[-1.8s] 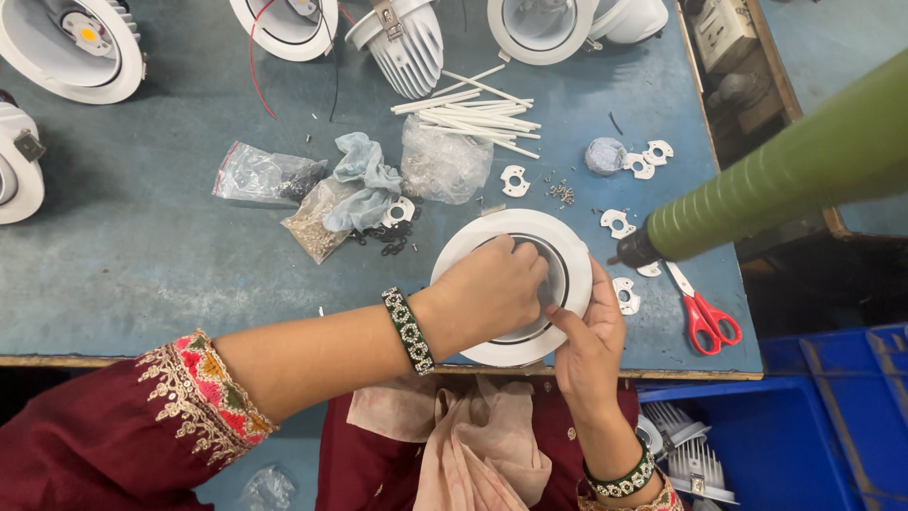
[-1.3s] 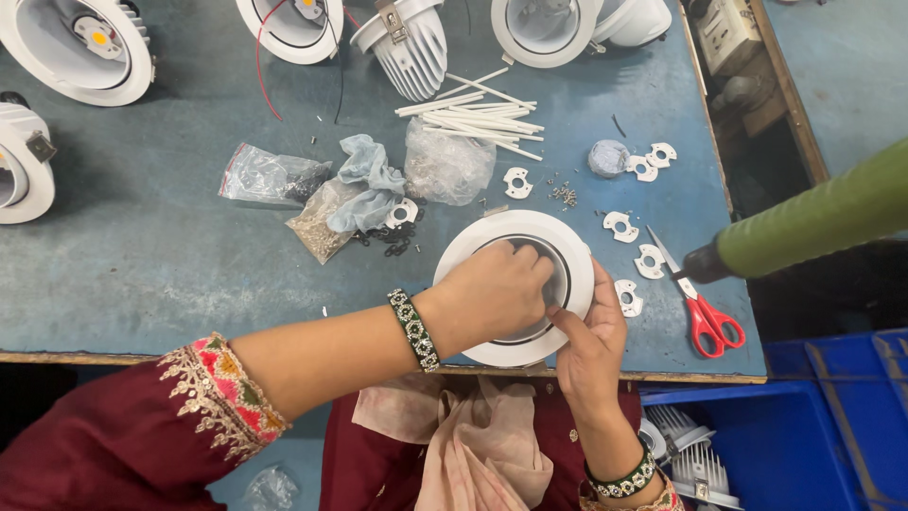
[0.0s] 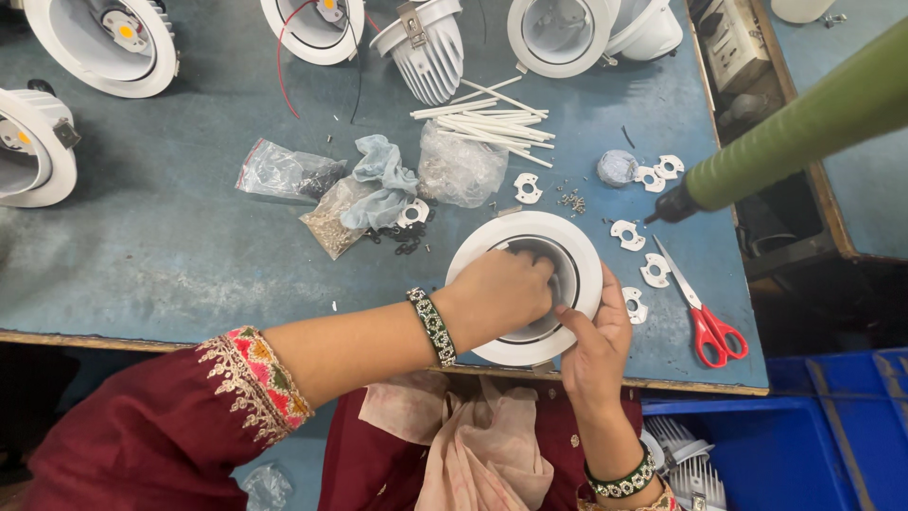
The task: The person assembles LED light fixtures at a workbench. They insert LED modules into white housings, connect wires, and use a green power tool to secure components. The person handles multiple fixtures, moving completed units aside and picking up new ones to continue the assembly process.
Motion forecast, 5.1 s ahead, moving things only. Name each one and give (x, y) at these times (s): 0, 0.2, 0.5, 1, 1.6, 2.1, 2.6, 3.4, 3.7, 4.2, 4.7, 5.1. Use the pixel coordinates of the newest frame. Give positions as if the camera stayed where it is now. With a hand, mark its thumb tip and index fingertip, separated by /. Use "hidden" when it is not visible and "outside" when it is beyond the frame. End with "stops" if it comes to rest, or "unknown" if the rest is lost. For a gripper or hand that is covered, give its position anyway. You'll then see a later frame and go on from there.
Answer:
left hand: (528, 304)/(524, 295) (529, 304)/(524, 296) (529, 306)/(526, 298) (532, 301)/(526, 292) (521, 306)/(519, 295) (523, 307)/(519, 298) (535, 308)/(525, 297) (540, 307)/(540, 295) (544, 308)/(542, 301) (542, 301)/(539, 293) (538, 302)/(546, 285) (526, 300)/(533, 292)
right hand: (560, 310)/(586, 256) (559, 309)/(584, 254) (558, 309)/(583, 254) (556, 310)/(581, 257) (557, 310)/(581, 256) (557, 310)/(580, 255) (558, 311)/(581, 257) (558, 311)/(581, 257) (559, 310)/(579, 256) (541, 338)/(556, 304) (535, 331)/(542, 320) (540, 329)/(542, 316)

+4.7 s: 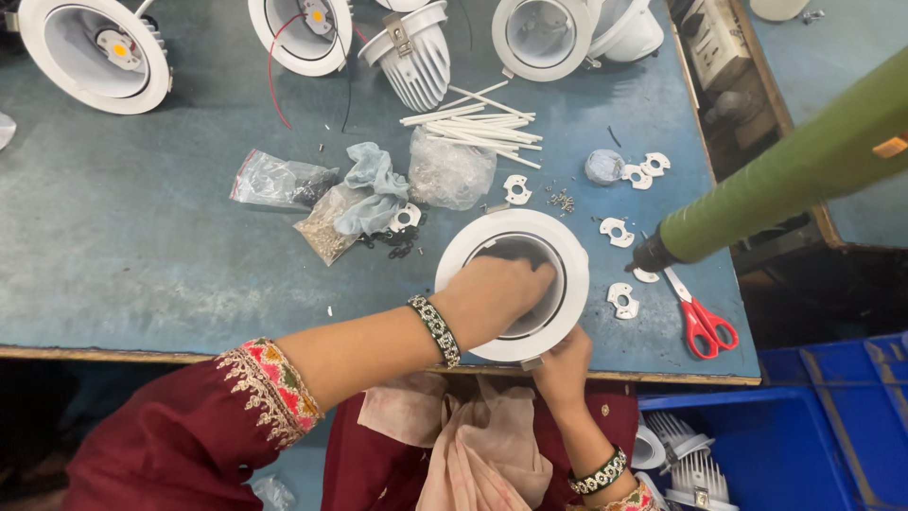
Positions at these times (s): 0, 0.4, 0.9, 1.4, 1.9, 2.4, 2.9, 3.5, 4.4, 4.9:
white insulating sleeve: hidden hidden hidden hidden hidden hidden hidden hidden (452, 75) (608, 435)
left hand: (528, 297)/(536, 280) (517, 296)/(523, 288) (521, 293)/(520, 278) (506, 274)/(511, 262) (500, 272)/(508, 262) (499, 275)/(505, 267) (495, 277)/(503, 262) (496, 282)/(506, 271) (410, 100)/(406, 90) (534, 433)/(539, 427)
right hand: (528, 328)/(535, 317) (533, 326)/(535, 313) (530, 347)/(529, 329) (561, 389)/(559, 380) (538, 381)/(536, 379) (575, 382)/(574, 361) (529, 369)/(531, 354) (611, 470)/(614, 470) (576, 467)/(576, 441) (577, 437)/(567, 425)

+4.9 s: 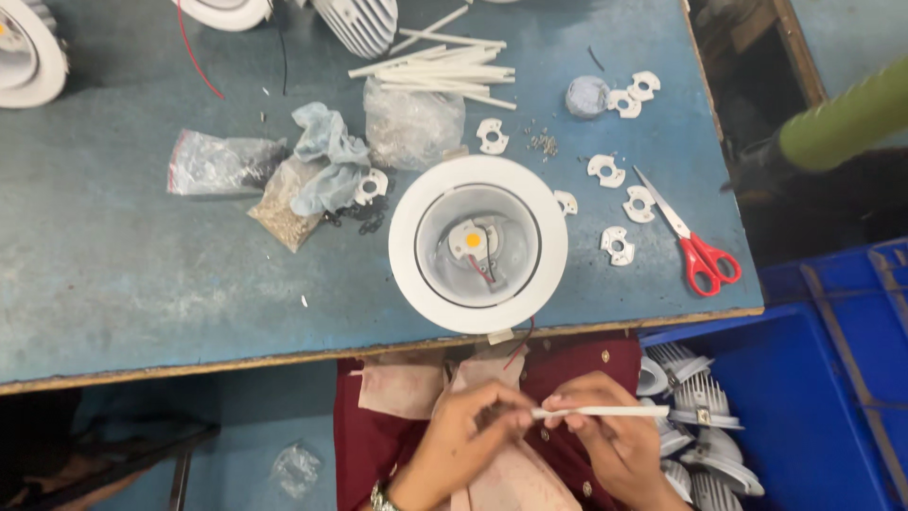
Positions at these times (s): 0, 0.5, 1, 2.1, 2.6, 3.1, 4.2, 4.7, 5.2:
white round light fixture housing: (478, 244) (478, 244) (489, 215) (459, 219) (465, 229) (468, 208) stops
white insulating sleeve: (602, 412) (683, 298) (592, 181) hidden hidden (602, 324) (650, 419) (644, 418) (632, 398)
left hand: (525, 418)/(531, 409) (412, 326)/(413, 310) (418, 232)/(414, 201) (400, 232)/(407, 208) (397, 227)/(403, 203) (558, 342)/(554, 329) (579, 326)/(597, 327) (577, 325)/(596, 327) (570, 328)/(589, 329)
right hand: (571, 416)/(559, 403) (639, 319)/(630, 299) (558, 210)/(548, 180) (465, 305)/(493, 258) (485, 298)/(507, 256) (606, 339)/(581, 331) (649, 429)/(640, 406) (646, 432)/(637, 407) (636, 414)/(628, 389)

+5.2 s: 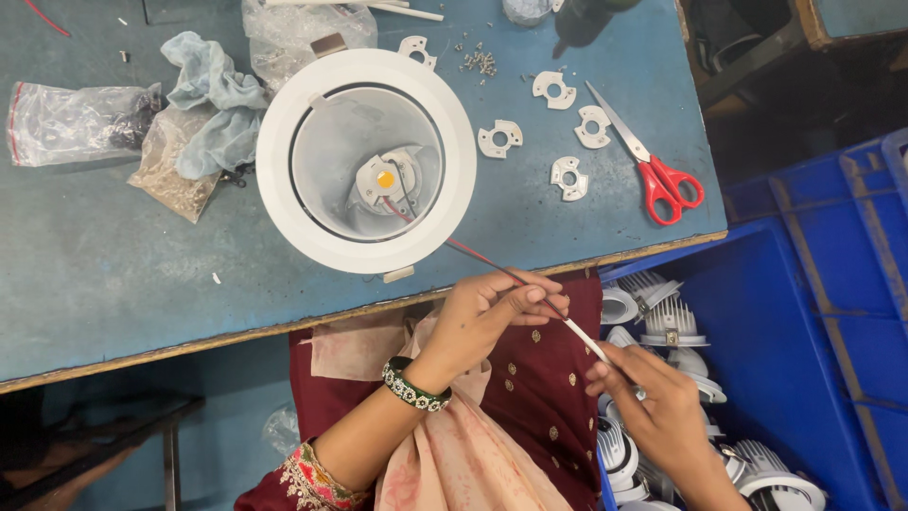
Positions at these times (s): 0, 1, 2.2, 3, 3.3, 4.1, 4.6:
white round light fixture housing: (366, 162) (366, 162) (394, 184) (393, 189) (389, 190) (419, 230) (424, 232)
LED module with red and black wires: (383, 179) (383, 179) (404, 196) (404, 199) (400, 201) (413, 225) (416, 228)
white insulating sleeve: (599, 353) (496, 287) (503, 276) (497, 314) hidden hidden (516, 342)
left hand: (532, 290)/(552, 288) (364, 325)/(368, 295) (416, 294)/(416, 246) (409, 293)/(413, 252) (405, 294)/(408, 256) (402, 310)/(419, 279) (406, 327)/(416, 284)
right hand: (603, 370)/(595, 345) (495, 291)/(490, 280) (475, 263)/(481, 257) (465, 263)/(454, 258) (470, 271)/(473, 262) (506, 304)/(509, 273) (506, 297)/(495, 278)

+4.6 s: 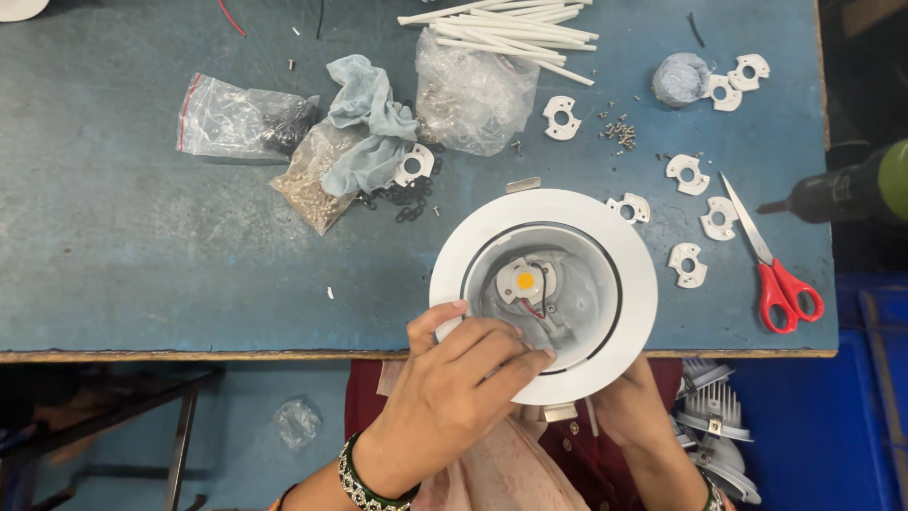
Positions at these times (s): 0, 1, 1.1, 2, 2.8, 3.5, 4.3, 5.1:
white round light fixture housing: (543, 295) (539, 291) (543, 290) (537, 290) (538, 285) stops
LED module with red and black wires: (524, 281) (523, 279) (525, 278) (526, 280) (553, 287) (552, 280) stops
white insulating sleeve: (590, 412) (588, 399) hidden hidden hidden (598, 392) (583, 398) (562, 395)
left hand: (517, 395)/(543, 358) (513, 388)/(543, 362) (514, 387)/(544, 361) (531, 411)/(557, 371) (535, 320)/(539, 299) (533, 322)/(557, 291) (533, 313)/(527, 305) (519, 336)/(509, 334)
right hand: (586, 362)/(578, 339) (584, 364)/(576, 345) (573, 366)/(569, 348) (574, 357)/(578, 333) (582, 353)/(603, 302) (586, 340)/(601, 296) (589, 340)/(593, 316) (569, 352)/(563, 334)

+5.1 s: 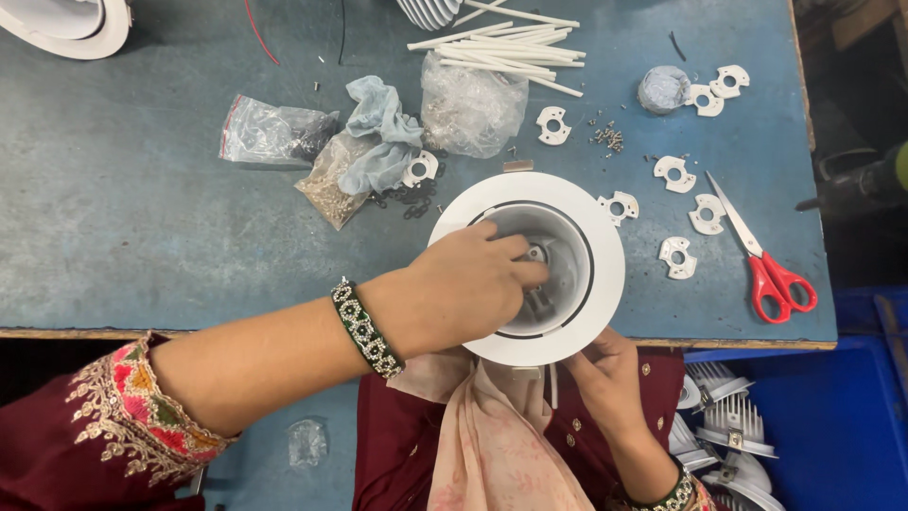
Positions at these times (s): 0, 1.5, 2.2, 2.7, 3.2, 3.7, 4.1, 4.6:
white round light fixture housing: (526, 268) (526, 269) (530, 273) (550, 256) (562, 256) (558, 261) (555, 270) (505, 290)
LED module with red and black wires: (532, 260) (529, 261) (497, 282) (525, 255) (533, 252) (529, 258) (531, 266) (485, 284)
white insulating sleeve: (553, 385) (565, 377) (577, 373) (583, 367) (590, 368) (588, 374) (588, 382) hidden
crumpled light blue cloth: (380, 135) (380, 135) (380, 135) (380, 135) (371, 115) (319, 109) (324, 123) (324, 123)
small clear bag of brass-coloured screws: (335, 183) (335, 183) (335, 183) (335, 183) (322, 171) (295, 146) (299, 179) (299, 179)
left hand: (502, 309)/(494, 310) (524, 315)/(532, 272) (494, 315)/(506, 277) (287, 198)/(285, 182) (376, 191)/(379, 186) (338, 177)/(343, 166) (362, 202)/(357, 200) (482, 413)/(480, 396)
right hand: (560, 344)/(555, 328) (560, 336)/(555, 317) (601, 312)/(604, 288) (607, 300)/(611, 282) (612, 303)/(617, 284) (611, 304)/(614, 286) (614, 309)/(620, 288) (554, 417)/(558, 393)

